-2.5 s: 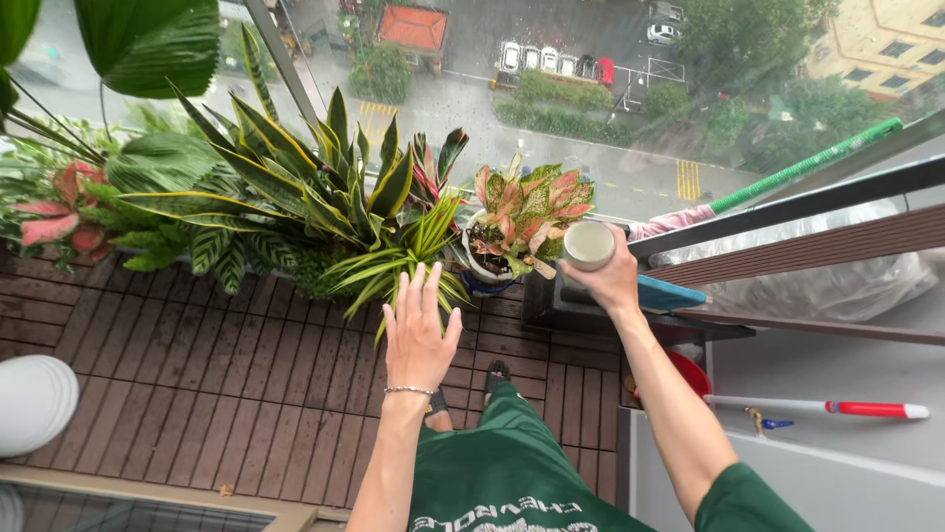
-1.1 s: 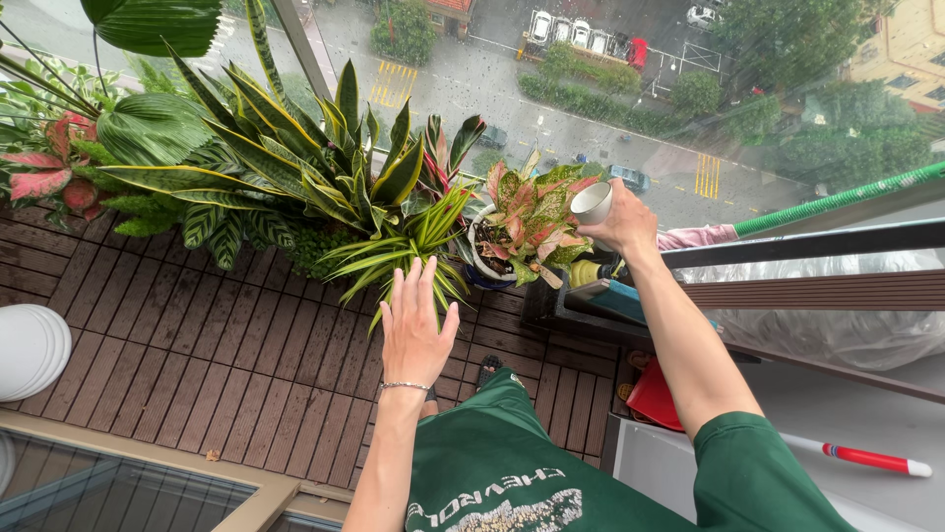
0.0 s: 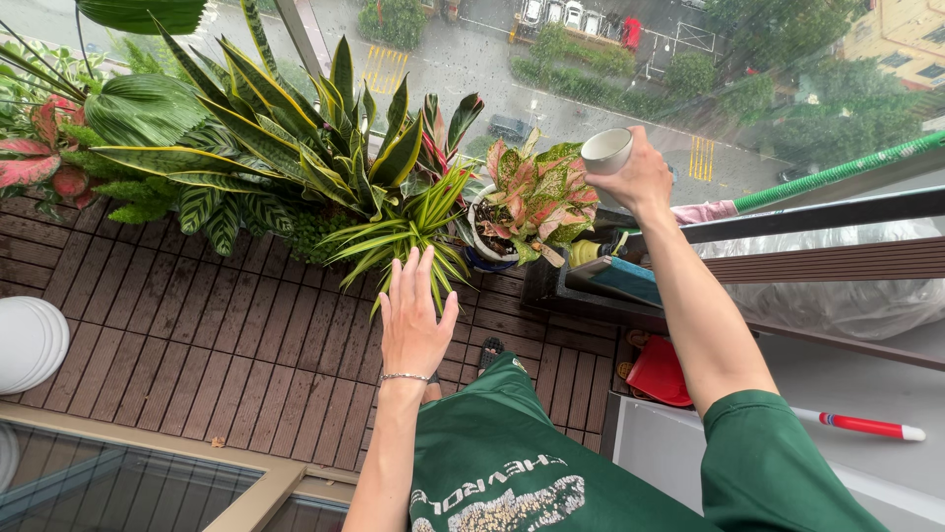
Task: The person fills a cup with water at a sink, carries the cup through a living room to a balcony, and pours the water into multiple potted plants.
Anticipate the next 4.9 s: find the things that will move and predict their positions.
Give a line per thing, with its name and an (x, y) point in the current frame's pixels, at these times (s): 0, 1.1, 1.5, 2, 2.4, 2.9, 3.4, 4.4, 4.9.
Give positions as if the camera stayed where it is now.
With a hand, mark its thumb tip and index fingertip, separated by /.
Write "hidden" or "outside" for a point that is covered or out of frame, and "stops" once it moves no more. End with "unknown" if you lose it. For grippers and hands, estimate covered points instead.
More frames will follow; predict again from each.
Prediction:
white cup: (607, 154) (518, 135) (511, 148) (504, 158) (468, 139) (440, 141) (428, 128) (347, 96) (322, 89)
left hand: (454, 295)/(426, 248) (393, 317)/(358, 274) (380, 319)/(346, 276) (388, 305)/(354, 263) (373, 274)/(333, 235) (315, 254)/(275, 211) (293, 248)/(256, 206) (254, 247)/(211, 207) unknown
right hand: (586, 178)/(624, 137) (492, 157)/(529, 109) (489, 170)/(521, 126) (485, 179)/(514, 134) (457, 168)/(477, 118) (435, 172)/(451, 121) (424, 162)/(438, 107) (351, 135)/(355, 74) (328, 130)/(329, 63)

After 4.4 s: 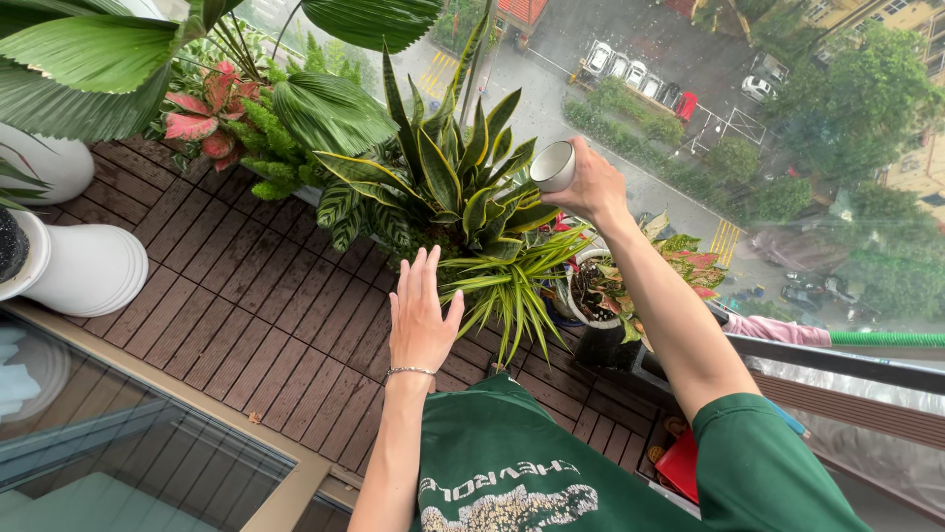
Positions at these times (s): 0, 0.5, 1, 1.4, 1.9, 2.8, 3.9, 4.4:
white cup: (554, 167) (532, 154) (527, 151) (540, 151) (529, 144) (529, 131) (545, 268) (522, 297)
right hand: (544, 201)/(568, 150) (524, 190)/(547, 135) (520, 187)/(541, 129) (532, 186)/(555, 131) (521, 180)/(543, 123) (512, 160)/(541, 107) (508, 281)/(552, 240) (486, 308)/(530, 269)

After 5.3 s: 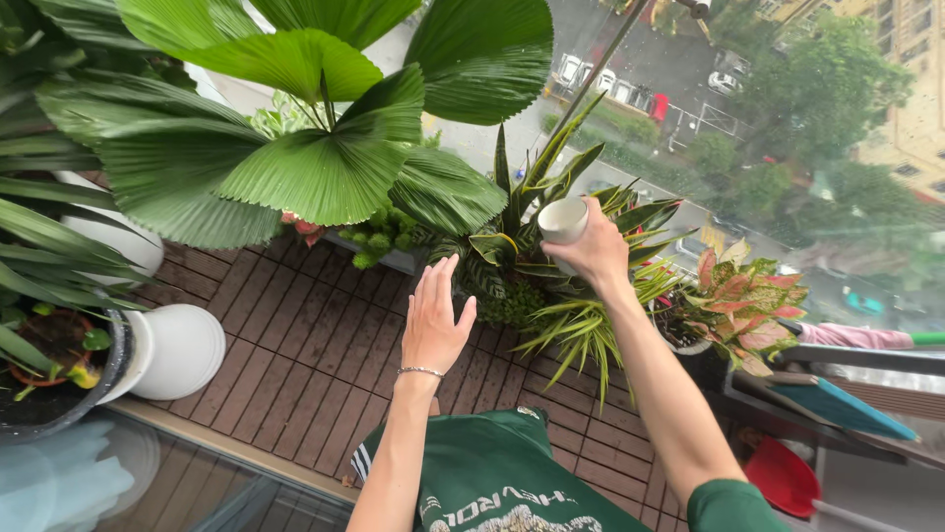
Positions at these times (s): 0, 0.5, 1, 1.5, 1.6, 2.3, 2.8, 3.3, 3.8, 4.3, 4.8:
white cup: (564, 225) (562, 200) (567, 183) (568, 157) (560, 153) (493, 158) (479, 157) (484, 136) (517, 194) (548, 288) (482, 317)
left hand: (473, 302)/(453, 257) (458, 300)/(438, 257) (452, 300)/(432, 257) (446, 298)/(423, 257) (444, 298)/(421, 257) (412, 299)/(385, 260) (404, 297)/(375, 259) (408, 297)/(382, 258) (418, 315)/(390, 275) (411, 358)/(381, 316) (353, 377)/(316, 338)
right hand: (544, 247)/(579, 205) (547, 228)/(583, 182) (549, 211)/(590, 173) (543, 174)/(584, 137) (537, 172)/(576, 134) (486, 189)/(506, 137) (472, 188)/(490, 136) (464, 158)/(491, 114) (488, 210)/(527, 167) (517, 300)/(560, 256) (455, 332)/(489, 286)

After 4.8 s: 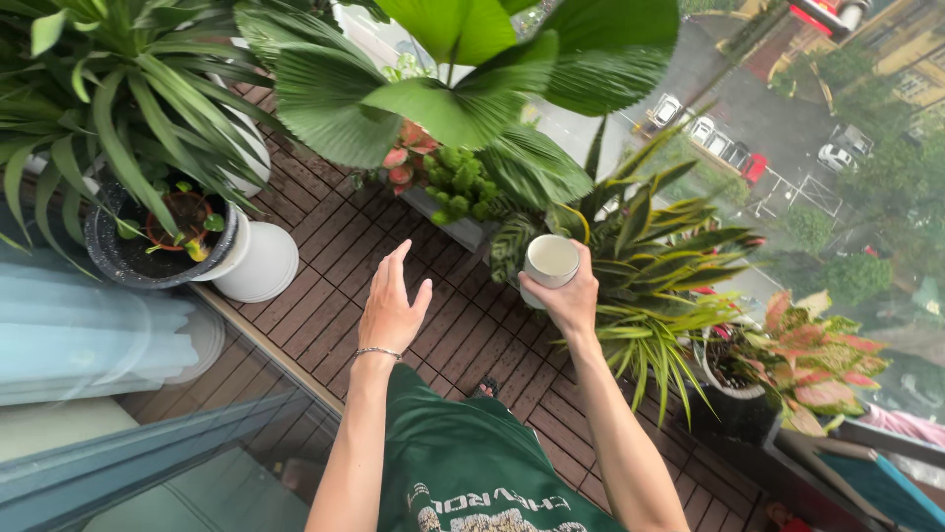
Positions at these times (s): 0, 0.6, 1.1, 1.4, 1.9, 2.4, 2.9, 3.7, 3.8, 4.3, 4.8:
white cup: (549, 266) (405, 203) outside outside outside outside outside outside outside (241, 15) (251, 41)
left hand: (428, 281)/(407, 239) (292, 185)/(274, 151) (271, 142)/(254, 108) (291, 139)/(274, 104) (317, 142)/(300, 107) (324, 140)/(306, 106) (319, 140)/(298, 104) (242, 96)/(222, 62) (226, 89)/(204, 55) (178, 74)/(166, 44) (169, 75)/(161, 44)
right hand: (522, 273)/(563, 241) (380, 217)/(420, 177) (417, 15)/outside outside outside outside outside outside outside (208, 6)/(256, 6) (223, 25)/(269, 37)

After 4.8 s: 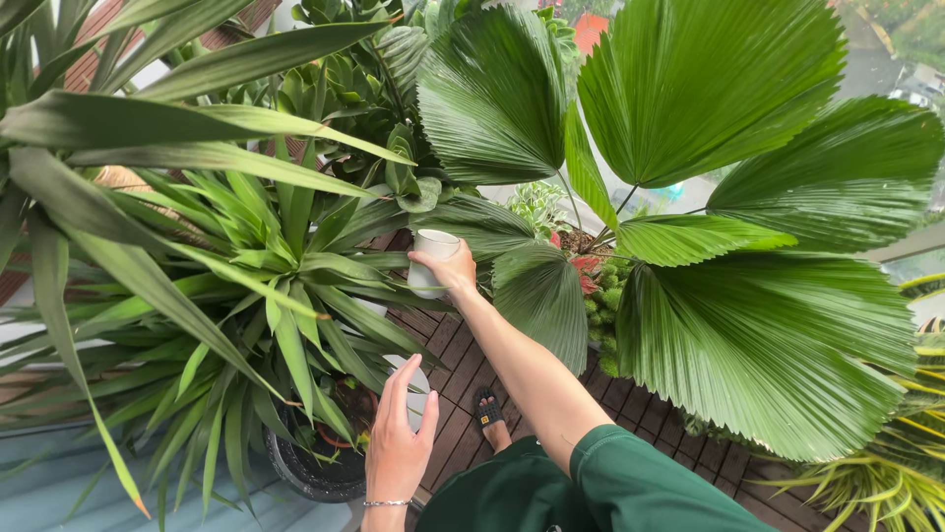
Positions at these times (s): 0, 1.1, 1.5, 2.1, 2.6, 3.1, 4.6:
white cup: (433, 257) (444, 239) (483, 192) (552, 216) (513, 360) (527, 443) (416, 250)
left hand: (433, 394)/(415, 356) (415, 354)/(391, 310) (428, 358)/(408, 316) (466, 362)/(438, 322) (525, 416)/(467, 364) (559, 461)/(492, 427) (527, 434)/(487, 399)
right hand: (412, 255)/(443, 242) (426, 228)/(449, 220) (456, 201)/(492, 168) (520, 234)/(575, 171) (494, 397)/(501, 324) (518, 499)/(511, 411) (416, 295)/(407, 216)

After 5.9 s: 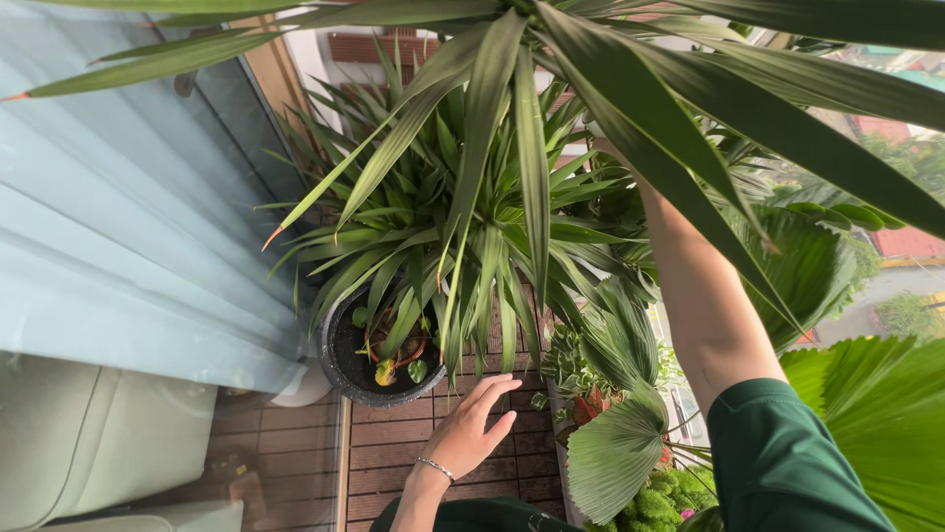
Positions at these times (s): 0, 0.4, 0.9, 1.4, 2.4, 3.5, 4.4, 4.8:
white cup: hidden (594, 120) hidden hidden (856, 198) (842, 91) outside outside
left hand: (513, 417)/(515, 383) (514, 413)/(516, 380) (514, 411)/(517, 380) (578, 364)/(587, 337) (625, 298)/(638, 248) (660, 277)/(668, 230) (699, 416)/(736, 387) (668, 476)/(710, 457)
right hand: (596, 114)/(635, 73) (597, 100)/(635, 64) (608, 95)/(643, 66) (630, 117)/(658, 96) (817, 203)/(889, 188) (818, 125)/(881, 83) (900, 399)/outside outside

